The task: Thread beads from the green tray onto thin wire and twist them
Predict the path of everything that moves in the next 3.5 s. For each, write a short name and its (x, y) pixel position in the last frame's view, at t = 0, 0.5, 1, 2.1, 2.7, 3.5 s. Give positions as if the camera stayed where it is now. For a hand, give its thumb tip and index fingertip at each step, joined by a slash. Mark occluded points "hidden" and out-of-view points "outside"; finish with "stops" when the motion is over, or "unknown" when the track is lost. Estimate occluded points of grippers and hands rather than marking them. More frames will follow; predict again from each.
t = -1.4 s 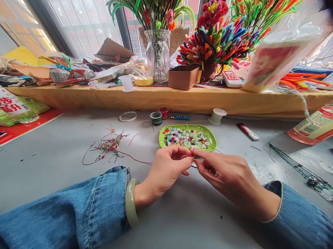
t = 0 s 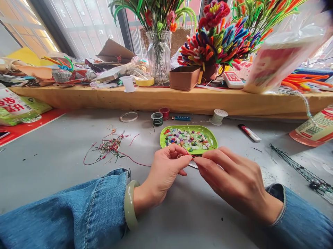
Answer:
left hand: (192, 156)/(190, 156) (194, 156)/(187, 149) (194, 158)/(188, 149) (192, 163)/(189, 153) stops

